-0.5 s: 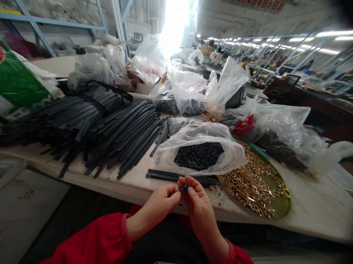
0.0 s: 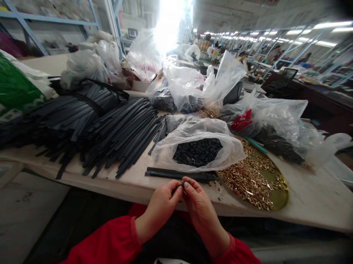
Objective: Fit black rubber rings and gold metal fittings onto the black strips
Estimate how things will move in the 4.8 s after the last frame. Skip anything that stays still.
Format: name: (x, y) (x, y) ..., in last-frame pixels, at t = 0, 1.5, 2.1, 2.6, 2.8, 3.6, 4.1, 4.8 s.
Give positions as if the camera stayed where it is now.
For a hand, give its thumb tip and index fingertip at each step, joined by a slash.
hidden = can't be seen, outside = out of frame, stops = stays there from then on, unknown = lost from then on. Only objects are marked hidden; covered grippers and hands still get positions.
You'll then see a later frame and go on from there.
black strip with gold fitting: (179, 187) (193, 202) (194, 206) (189, 208) (186, 214) (185, 226) (184, 218) (186, 220)
left hand: (183, 187)/(187, 190) (189, 205)/(188, 202) (192, 209)/(188, 208) (189, 212)/(183, 228) (188, 218)/(183, 234) (183, 230)/(183, 244) (183, 226)/(178, 241) (180, 225)/(178, 238)
right hand: (187, 183)/(186, 178) (189, 197)/(190, 193) (189, 202)/(192, 206) (188, 210)/(190, 214) (187, 214)/(189, 218) (186, 224)/(180, 220) (187, 223)/(180, 214) (186, 219)/(187, 219)

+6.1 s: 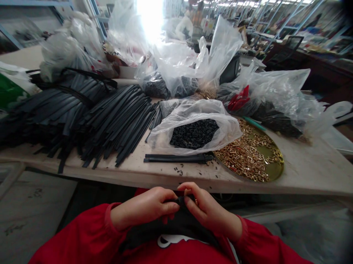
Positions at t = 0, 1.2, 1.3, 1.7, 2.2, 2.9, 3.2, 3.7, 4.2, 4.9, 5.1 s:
black strip with gold fitting: (180, 199) (178, 157) (180, 160) (175, 159) stops
flat black strip: hidden hidden hidden hidden (169, 160) (171, 165) (170, 164) (170, 161) (173, 172) (172, 168) (170, 169)
small black rubber ring: hidden hidden hidden hidden hidden hidden (197, 136) (190, 145) (192, 158) (187, 161) (183, 163)
left hand: (182, 206)/(177, 217) (177, 156)/(178, 156) (176, 155)/(177, 156) (136, 132)/(134, 133) (150, 164)/(152, 168) (177, 156)/(181, 159) (176, 157)/(181, 159) (173, 159)/(178, 165) (174, 171)/(183, 171) (171, 169)/(170, 176) (168, 171)/(173, 175)
right hand: (186, 199)/(179, 191) (202, 152)/(200, 153) (200, 151)/(200, 150) (191, 163)/(190, 155) (195, 157)/(195, 148) (198, 137)/(196, 135) (200, 140)/(197, 139) (192, 143)/(190, 143) (193, 159)/(193, 154) (188, 160)/(189, 162) (186, 162)/(187, 164)

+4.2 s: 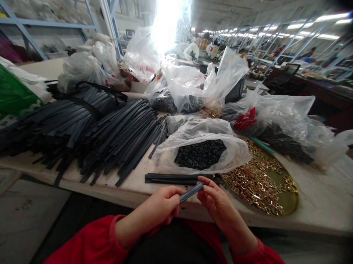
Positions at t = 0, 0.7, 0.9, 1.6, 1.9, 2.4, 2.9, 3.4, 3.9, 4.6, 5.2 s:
flat black strip: (180, 199) (178, 194) (176, 195) (175, 202) (179, 206) (181, 216) (186, 212) (184, 196) (185, 205) (183, 201) (181, 193)
small black rubber ring: (201, 183) (196, 187) (192, 189) (187, 198) (185, 204) (187, 211) (187, 211) hidden hidden hidden hidden
gold metal fitting: hidden hidden hidden hidden hidden hidden hidden hidden hidden (195, 207) (193, 191)
left hand: (182, 199)/(191, 198) (178, 195)/(177, 204) (174, 198)/(179, 203) (184, 200)/(182, 210) (184, 208)/(184, 216) (181, 220)/(181, 234) (189, 218)/(185, 230) (194, 198)/(195, 200) (191, 208)/(191, 213) (196, 206)/(195, 207) (191, 194)/(191, 195)
right hand: (203, 186)/(201, 179) (197, 187)/(197, 187) (195, 189)/(196, 191) (190, 198)/(188, 201) (188, 206)/(190, 209) (189, 213)/(189, 207) (191, 214)/(190, 209) (221, 182)/(217, 183) (236, 173)/(231, 173) (196, 209)/(196, 211) (197, 192)/(196, 194)

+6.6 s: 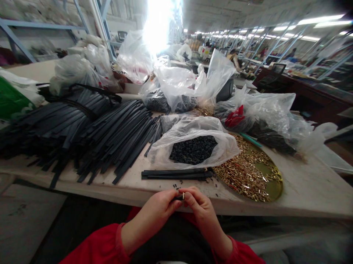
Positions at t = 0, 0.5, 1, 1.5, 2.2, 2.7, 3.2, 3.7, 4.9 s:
flat black strip: (176, 197) (177, 194) (179, 194) (183, 196) (181, 194) (178, 178) (174, 170) (174, 182) (172, 192)
gold metal fitting: (183, 196) (188, 187) (183, 192) (181, 196) (179, 194) (180, 185) hidden hidden (177, 190)
small black rubber ring: hidden hidden hidden hidden hidden hidden (195, 152) (184, 173) (179, 189)
left hand: (181, 202)/(185, 203) (181, 197)/(180, 205) (182, 196)/(179, 204) (184, 197)/(179, 206) (180, 196)/(176, 206) (181, 180)/(184, 182) (178, 169)/(177, 179) (175, 183)/(175, 190) (173, 193)/(178, 185)
right hand: (185, 194)/(179, 192) (190, 184)/(183, 182) (185, 189)/(185, 194) (183, 195)/(186, 196) (181, 196)/(185, 195) (195, 154)/(194, 156) (193, 152)/(192, 156) (184, 174)/(185, 175) (181, 188)/(179, 188)

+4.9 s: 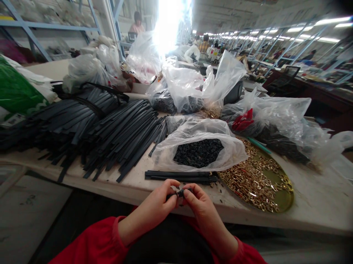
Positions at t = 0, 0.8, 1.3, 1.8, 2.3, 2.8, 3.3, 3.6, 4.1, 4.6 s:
flat black strip: (175, 194) (176, 204) (178, 202) (180, 214) (178, 224) (180, 232) (179, 234) (179, 239) (183, 228) (181, 183)
gold metal fitting: (180, 193) (182, 201) (190, 195) hidden hidden hidden hidden hidden hidden (215, 184)
left hand: (177, 196)/(182, 188) (180, 202)/(177, 203) (179, 202)/(180, 203) (183, 217)/(186, 213) (180, 229)/(176, 241) (180, 239)/(176, 254) (181, 241)/(178, 255) (183, 241)/(178, 263) (186, 233)/(184, 248) (184, 185)/(184, 182)
right hand: (185, 191)/(183, 191) (182, 207)/(185, 203) (183, 194)/(188, 192) (183, 212)/(183, 214) (183, 222)/(183, 224) (185, 230)/(184, 232) (184, 230)/(183, 233) (184, 239)/(183, 241) (189, 234)/(184, 228) (211, 183)/(208, 180)

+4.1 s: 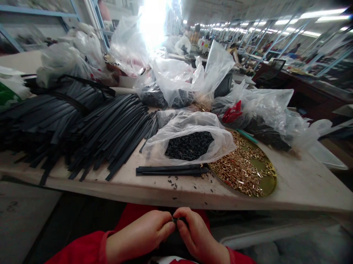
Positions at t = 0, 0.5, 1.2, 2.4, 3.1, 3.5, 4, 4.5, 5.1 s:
flat black strip: (174, 220) (172, 177) (171, 170) stops
flat black strip: hidden hidden hidden (158, 168) (155, 173) (159, 175) (169, 165) (147, 180) (172, 174)
small black rubber ring: hidden hidden hidden hidden (195, 135) (178, 149) (215, 157) (187, 177) (181, 169)
left hand: (176, 225)/(175, 238) (175, 179)/(175, 176) (133, 142)/(133, 143) (167, 158)/(170, 164) (165, 161)/(172, 164) (169, 163)/(175, 166) (136, 173)/(133, 178) (162, 171)/(159, 177) (176, 172)/(179, 179)
right hand: (179, 224)/(174, 220) (200, 175)/(198, 172) (199, 169)/(201, 164) (176, 140)/(174, 135) (196, 136)/(194, 136) (181, 146)/(176, 153) (213, 153)/(219, 162) (188, 178)/(185, 169) (180, 169)/(179, 168)

